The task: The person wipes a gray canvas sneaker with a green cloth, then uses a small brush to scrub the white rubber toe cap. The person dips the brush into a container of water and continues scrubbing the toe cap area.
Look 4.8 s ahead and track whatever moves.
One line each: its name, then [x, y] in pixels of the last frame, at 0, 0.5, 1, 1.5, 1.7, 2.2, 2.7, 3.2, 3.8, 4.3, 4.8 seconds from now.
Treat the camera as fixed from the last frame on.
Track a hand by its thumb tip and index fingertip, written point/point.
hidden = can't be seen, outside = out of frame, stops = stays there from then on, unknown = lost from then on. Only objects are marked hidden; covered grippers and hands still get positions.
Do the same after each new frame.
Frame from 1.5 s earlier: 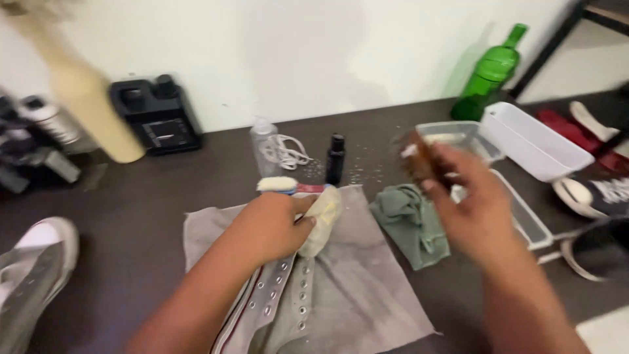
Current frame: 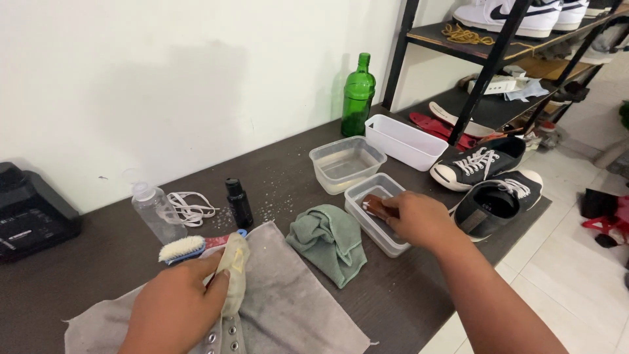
gray canvas sneaker without laces: [214, 329] [214, 333] outside outside outside [206, 343] [208, 338] [210, 334] stops
brown wooden shoe brush: [383, 209] [382, 208] [383, 209] [401, 189] [409, 192] [409, 195] stops
left hand: [222, 275]/[232, 256] [223, 277]/[232, 257] [213, 278]/[227, 270] [215, 278]/[222, 271] [216, 277]/[223, 268] [214, 276]/[222, 256] [215, 276]/[225, 255] [216, 277]/[221, 260] stops
right hand: [390, 221]/[382, 203] [389, 220]/[383, 202] [387, 222]/[384, 204] [404, 203]/[416, 177] [408, 206]/[431, 180] [408, 208]/[434, 182] [411, 209]/[440, 183] [411, 209]/[438, 184] [413, 209]/[440, 182] [414, 208]/[439, 183] [413, 208]/[434, 183]

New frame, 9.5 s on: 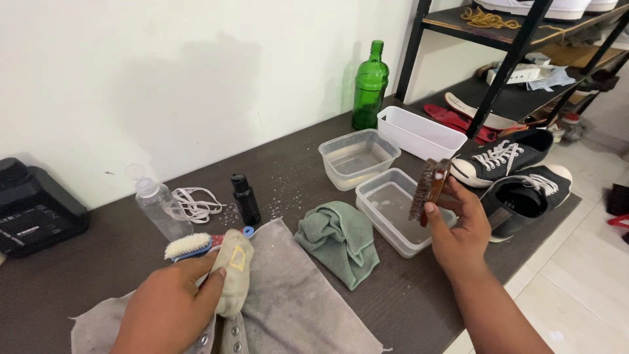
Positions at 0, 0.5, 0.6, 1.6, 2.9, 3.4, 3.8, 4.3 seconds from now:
gray canvas sneaker without laces: [212, 334] [212, 334] [212, 334] [214, 333] [213, 334] outside outside outside
brown wooden shoe brush: [430, 191] [431, 191] [431, 191] [431, 190] [432, 189] [396, 202] [247, 342] outside
left hand: [219, 274]/[228, 255] [219, 274]/[225, 253] [219, 273]/[226, 254] [219, 272]/[226, 254] [218, 272]/[227, 258] [218, 276]/[226, 267] [219, 276]/[222, 280] [227, 278]/[231, 272]
right hand: [431, 204]/[454, 180] [430, 204]/[454, 179] [430, 204]/[454, 179] [430, 206]/[469, 174] [433, 204]/[453, 179] [410, 219]/[407, 205] outside outside

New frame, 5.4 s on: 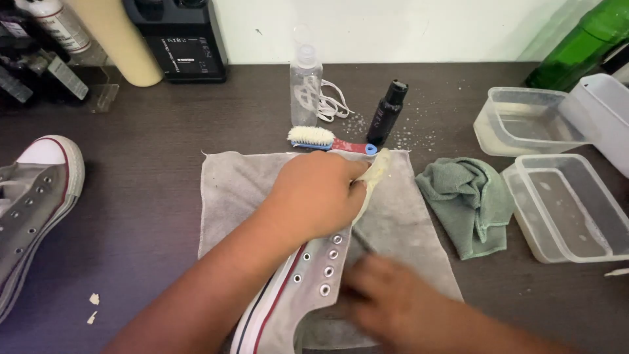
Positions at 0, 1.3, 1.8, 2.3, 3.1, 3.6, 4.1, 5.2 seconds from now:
brown wooden shoe brush: [354, 293] [363, 241] [329, 322] [351, 267] [360, 250] [335, 319] [367, 247] [389, 247]
right hand: [355, 330]/[325, 304] [362, 261]/[348, 249] [338, 337]/[320, 323] [352, 287]/[339, 279] [361, 268]/[348, 250] [337, 341]/[306, 330] [365, 266]/[359, 260] [405, 235]/[387, 239]

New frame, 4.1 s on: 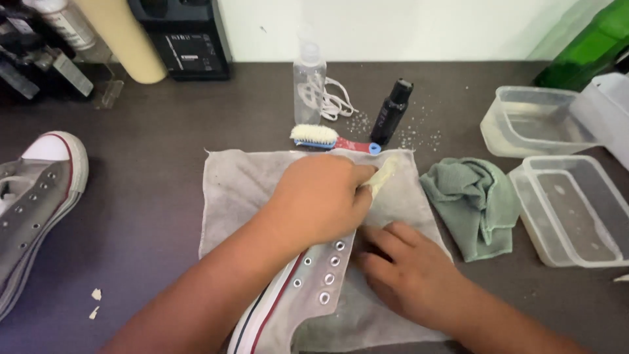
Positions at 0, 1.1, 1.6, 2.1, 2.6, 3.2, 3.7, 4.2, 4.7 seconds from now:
gray canvas sneaker without laces: [303, 268] [298, 263] [294, 258] [299, 263] [304, 266] [303, 267] [302, 268] [303, 271] [305, 273]
brown wooden shoe brush: [368, 248] [390, 248] [351, 276] [365, 287] [357, 259] [345, 298] [352, 273] [353, 280] [343, 324]
left hand: [362, 189]/[348, 197] [355, 182]/[347, 193] [348, 181]/[344, 190] [352, 182]/[341, 193] [358, 186]/[352, 194] [363, 186]/[361, 195] [364, 187]/[364, 193] [359, 188]/[357, 193] [362, 189]/[354, 198]
right hand: [365, 267]/[359, 260] [406, 236]/[388, 240] [367, 297]/[349, 259] [378, 313]/[364, 260] [347, 277]/[344, 258] [328, 332]/[316, 307] [347, 294]/[364, 289] [344, 300]/[361, 302] [326, 345]/[301, 340]

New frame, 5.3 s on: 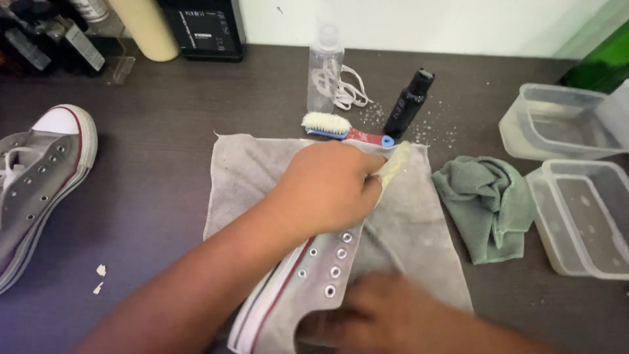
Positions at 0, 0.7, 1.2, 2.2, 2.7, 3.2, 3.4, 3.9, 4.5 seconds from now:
brown wooden shoe brush: [344, 317] [350, 309] [378, 239] [362, 270] [361, 274] hidden hidden hidden hidden
right hand: [332, 346]/[306, 327] [343, 339]/[318, 326] [364, 254]/[364, 250] [350, 288]/[331, 275] [347, 294]/[328, 271] [338, 325]/[308, 320] [334, 321]/[301, 317] [349, 290]/[329, 281] [327, 316]/[307, 312]

